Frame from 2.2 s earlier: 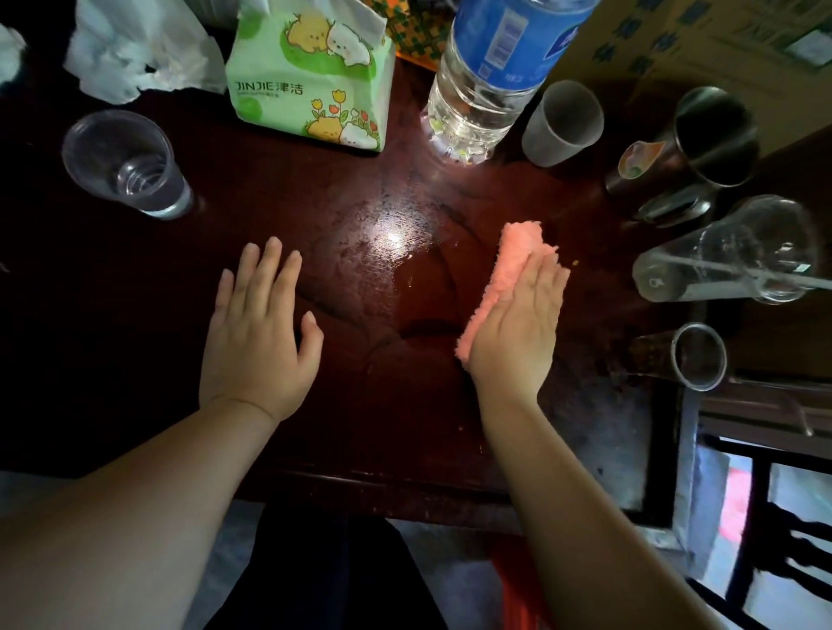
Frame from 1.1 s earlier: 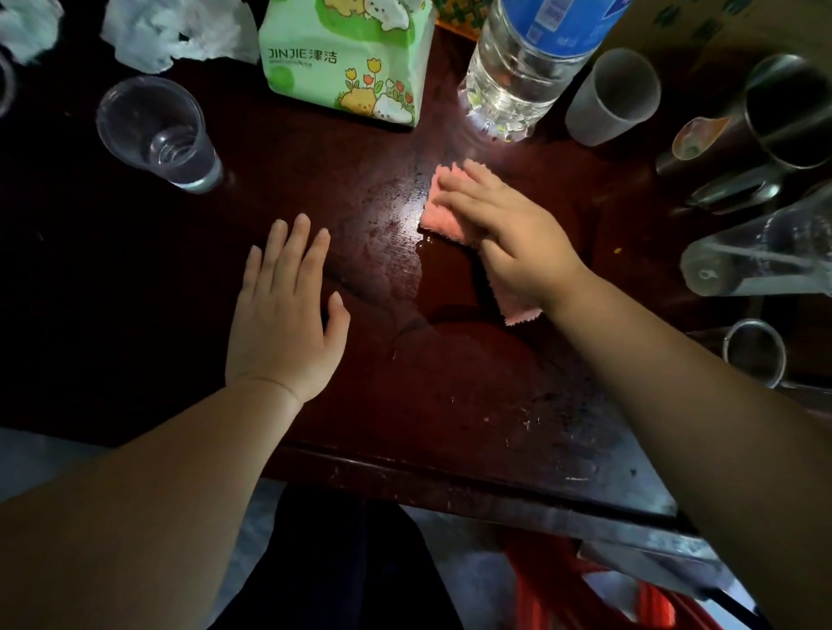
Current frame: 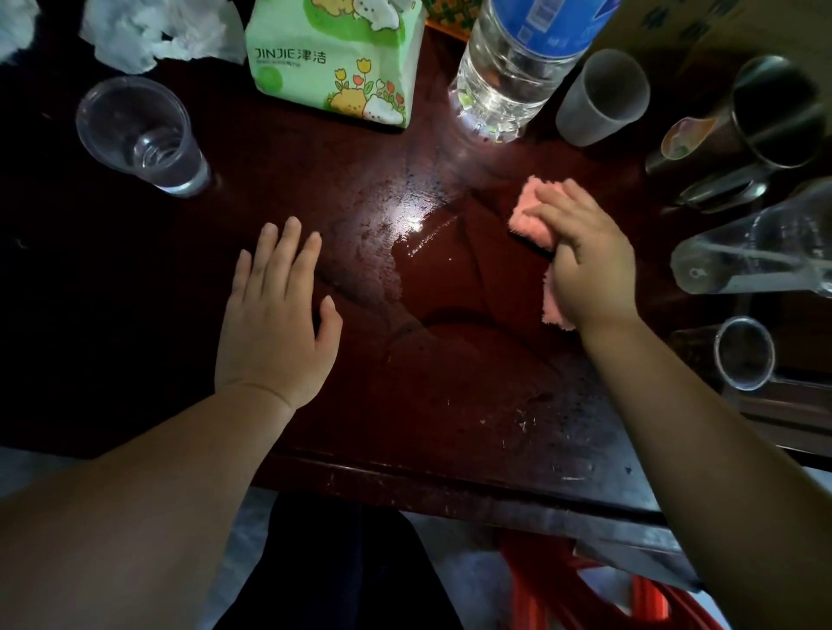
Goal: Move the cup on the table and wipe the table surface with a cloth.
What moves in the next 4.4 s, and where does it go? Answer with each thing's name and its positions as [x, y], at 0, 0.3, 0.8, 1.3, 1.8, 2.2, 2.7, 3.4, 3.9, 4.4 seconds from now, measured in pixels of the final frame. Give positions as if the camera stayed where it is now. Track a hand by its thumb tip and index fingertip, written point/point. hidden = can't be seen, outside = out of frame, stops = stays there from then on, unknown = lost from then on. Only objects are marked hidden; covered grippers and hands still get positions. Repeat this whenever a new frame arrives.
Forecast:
pink cleaning cloth: [556, 249] [561, 307] [490, 294] [472, 231] [434, 239] [449, 239] [439, 240] [444, 247] [461, 248] [444, 292]
left hand: [324, 293]/[306, 233] [322, 297]/[307, 235] [324, 295]/[307, 233] [325, 294]/[307, 230] [323, 293]/[306, 232] [323, 294]/[307, 233] [324, 296]/[308, 235] [331, 299]/[315, 233] [459, 263]/[479, 251] [456, 317]/[458, 266]
right hand: [570, 249]/[528, 209] [578, 311]/[568, 247] [498, 301]/[541, 257] [481, 219]/[470, 156] [433, 241]/[386, 210] [389, 210]/[428, 185] [397, 284]/[391, 252] [538, 399]/[584, 372] [554, 400]/[583, 369] [553, 400]/[581, 369]

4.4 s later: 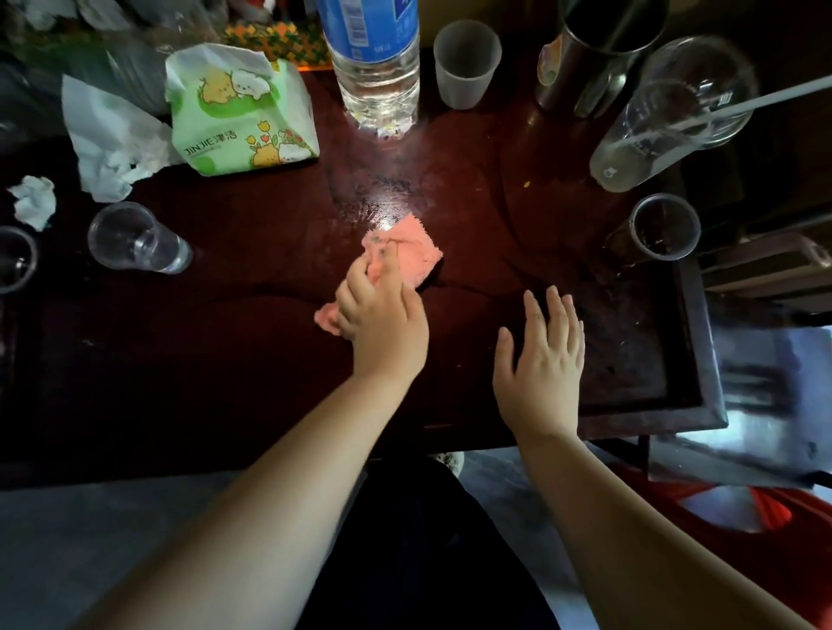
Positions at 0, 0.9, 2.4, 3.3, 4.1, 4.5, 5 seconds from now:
pink cleaning cloth: [383, 271] [466, 174] [491, 208] [455, 252] [438, 207] [515, 244] [403, 240]
left hand: [402, 288]/[394, 247] [492, 177]/[500, 136] [498, 214]/[534, 193] [306, 306]/[291, 269] stops
right hand: [507, 328]/[532, 295] [513, 327]/[532, 293] [518, 326]/[533, 294] [437, 284]/[424, 257] [414, 206]/[432, 177] [502, 254]/[518, 210] [377, 255]/[393, 237]

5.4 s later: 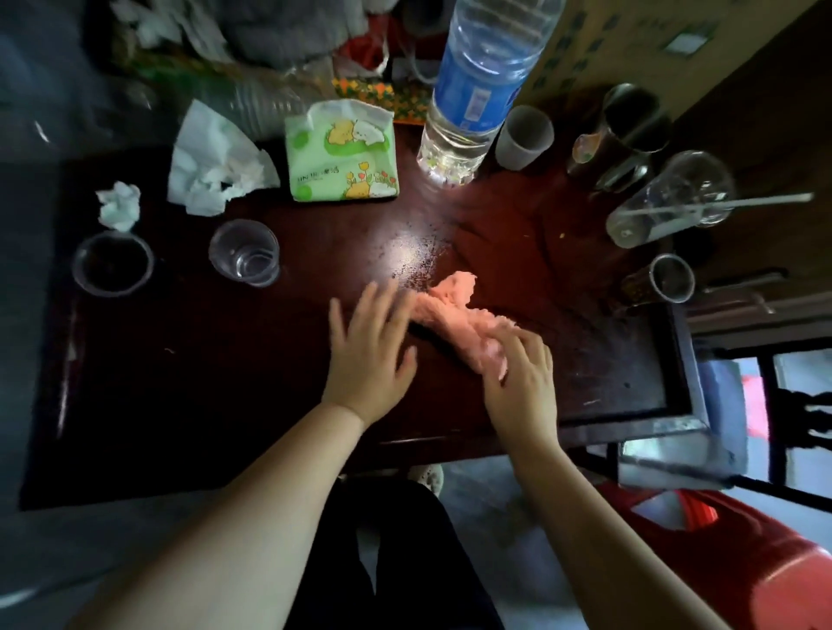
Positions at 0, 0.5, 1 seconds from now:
pink cleaning cloth: [462, 325] [449, 337] [212, 404]
left hand: [412, 350]/[410, 296] [408, 340]/[437, 317] [160, 451]/[192, 401]
right hand: [491, 359]/[489, 329] [476, 370]/[462, 335] [255, 417]/[228, 389]

